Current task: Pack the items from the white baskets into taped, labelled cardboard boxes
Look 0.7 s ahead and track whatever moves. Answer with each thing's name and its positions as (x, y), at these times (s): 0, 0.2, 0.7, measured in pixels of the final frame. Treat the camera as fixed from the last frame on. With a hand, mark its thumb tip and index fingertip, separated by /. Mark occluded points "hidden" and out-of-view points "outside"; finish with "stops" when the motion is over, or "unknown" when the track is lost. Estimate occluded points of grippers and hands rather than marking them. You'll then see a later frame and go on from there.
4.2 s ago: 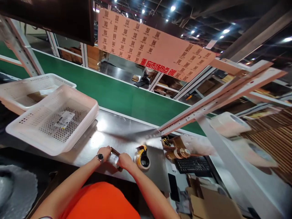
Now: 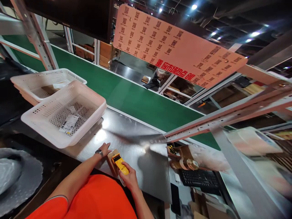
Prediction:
yellow tape dispenser: (121, 167) (121, 166) (128, 184)
right hand: (118, 170)/(120, 164) (118, 171)/(119, 164) (128, 193)/(127, 182)

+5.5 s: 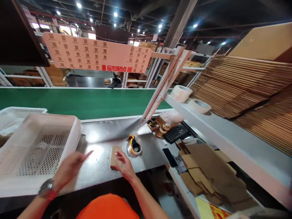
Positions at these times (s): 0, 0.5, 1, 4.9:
white shipping label: (93, 156) (129, 163) (140, 168) hidden
left hand: (82, 161)/(80, 165) (128, 166)/(126, 164) unknown
right hand: (113, 165)/(114, 153) (136, 167)/(134, 170) (152, 180)/(145, 180) unknown

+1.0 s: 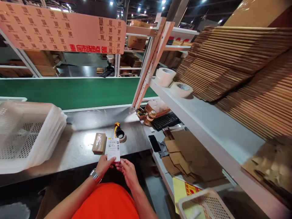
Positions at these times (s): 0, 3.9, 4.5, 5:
small brown cardboard box: (99, 143) (99, 147) (104, 147) (103, 145)
white shipping label: (114, 150) hidden (103, 149) (103, 145)

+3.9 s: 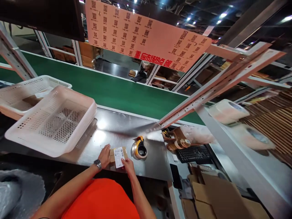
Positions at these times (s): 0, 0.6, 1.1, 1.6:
small brown cardboard box: (117, 156) (121, 157) (121, 154) (123, 158)
left hand: (109, 157)/(112, 147) (120, 160)/(121, 149) (121, 159)/(122, 148) (120, 166)/(124, 152)

